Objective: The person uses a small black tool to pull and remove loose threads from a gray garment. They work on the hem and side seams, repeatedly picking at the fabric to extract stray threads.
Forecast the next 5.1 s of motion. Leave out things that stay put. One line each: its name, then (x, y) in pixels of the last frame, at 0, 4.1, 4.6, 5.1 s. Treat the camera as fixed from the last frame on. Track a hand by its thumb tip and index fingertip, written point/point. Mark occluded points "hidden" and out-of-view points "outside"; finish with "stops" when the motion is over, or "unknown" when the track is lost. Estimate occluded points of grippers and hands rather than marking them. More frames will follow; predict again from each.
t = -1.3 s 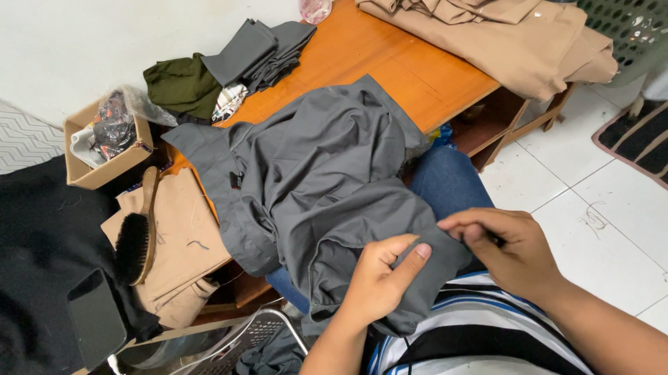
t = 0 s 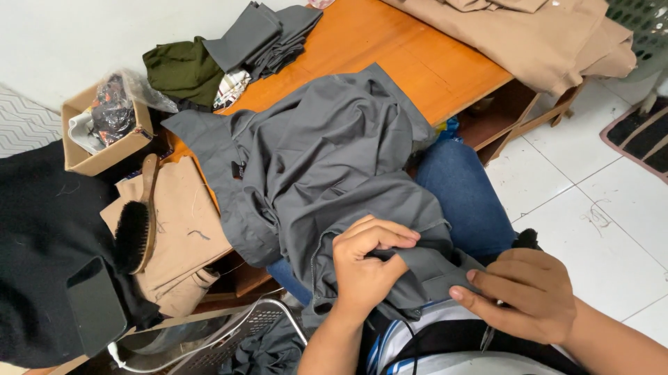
gray garment: (329, 187) (380, 211) stops
left hand: (407, 244)/(412, 247) (338, 366)/(342, 328) (287, 249)/(279, 243) (314, 265)/(325, 258)

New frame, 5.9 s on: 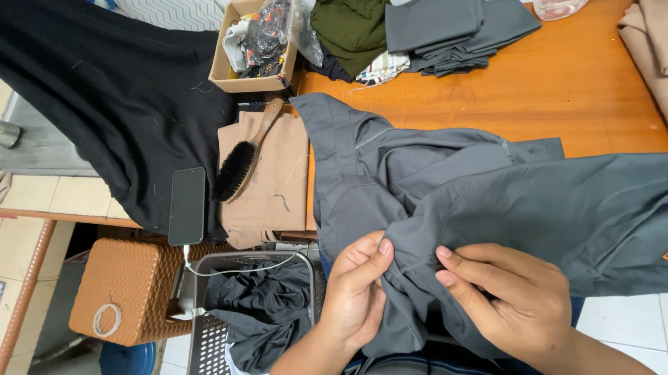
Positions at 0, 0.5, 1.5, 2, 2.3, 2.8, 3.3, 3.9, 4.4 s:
small black thread snips: hidden hidden hidden (481, 284) (478, 282) (484, 280) (506, 250) (500, 252) (453, 281)
right hand: (443, 268)/(444, 260) (442, 265)/(446, 260) (449, 274)/(449, 268) (449, 270)/(449, 263) (448, 268)/(450, 263) (451, 271)/(454, 253) (456, 254)/(463, 233) (463, 239)/(465, 248) (446, 286)/(452, 279)

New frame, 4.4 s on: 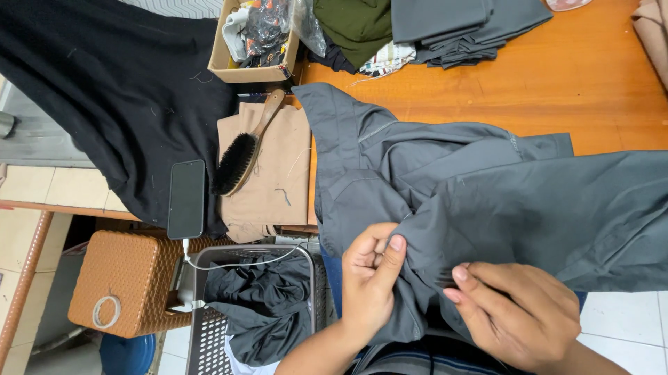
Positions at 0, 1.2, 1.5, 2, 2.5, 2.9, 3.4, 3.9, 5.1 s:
small black thread snips: (459, 278) (457, 279) (461, 280) (459, 280) (468, 282) (471, 280) (477, 276) (472, 275) (467, 274)
left hand: (399, 241)/(408, 238) (405, 246)/(414, 247) (405, 246)/(414, 247) (408, 247)/(420, 244) (408, 245)/(420, 244) (412, 245)/(422, 258) (413, 245)/(424, 250) (414, 246)/(424, 245) (417, 247)/(433, 243)
right hand: (451, 283)/(459, 276) (453, 276)/(452, 276) (459, 277)/(463, 280) (451, 282)/(453, 278) (456, 281)/(464, 277) (455, 279)/(467, 275) (461, 273)/(471, 269) (460, 271)/(465, 270) (465, 268)/(468, 270)

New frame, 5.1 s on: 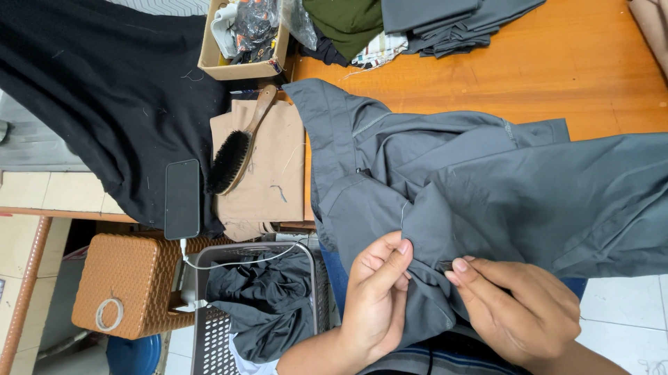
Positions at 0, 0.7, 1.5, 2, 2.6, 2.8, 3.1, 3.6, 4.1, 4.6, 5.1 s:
gray garment: (461, 202) (463, 201) (475, 203) (484, 203) (490, 201) (493, 201) (491, 200) (480, 202) stops
small black thread snips: (459, 269) (492, 283) (511, 261) (516, 262) (504, 253) (524, 251) (533, 306) (517, 287) (503, 271) (516, 265) (520, 274)
left hand: (409, 243)/(425, 239) (408, 241)/(416, 236) (440, 261)/(431, 255) (450, 264)/(439, 246) (483, 292)/(487, 263) (471, 275)/(475, 265) (473, 277)/(477, 269) (465, 265)/(465, 260) (469, 269)/(470, 261) (464, 266)/(468, 261) (463, 267)/(468, 258)
right hand: (457, 263)/(460, 265) (466, 267)/(476, 254) (474, 250)/(467, 256) (480, 253)/(474, 260) (478, 265)/(483, 275) (480, 258)/(480, 250) (488, 279)/(484, 276) (490, 272)/(476, 260) (477, 260)/(479, 269) (505, 268)/(487, 244) (481, 266)/(475, 256)

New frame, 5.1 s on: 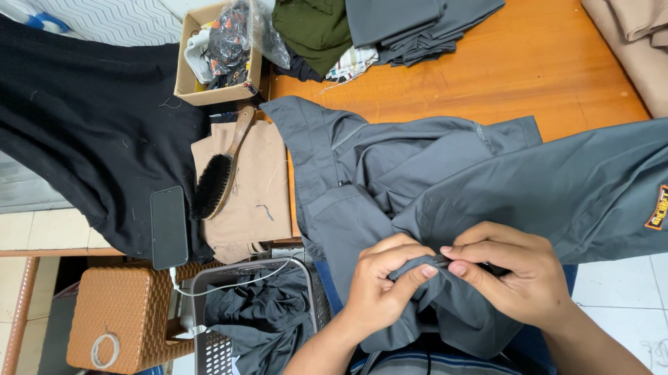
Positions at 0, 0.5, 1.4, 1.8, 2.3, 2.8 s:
right hand: (452, 263)/(447, 253) (450, 263)/(448, 259) (449, 265)/(447, 263) (460, 261)/(456, 253) (448, 268)/(453, 266) (451, 271)/(452, 259)

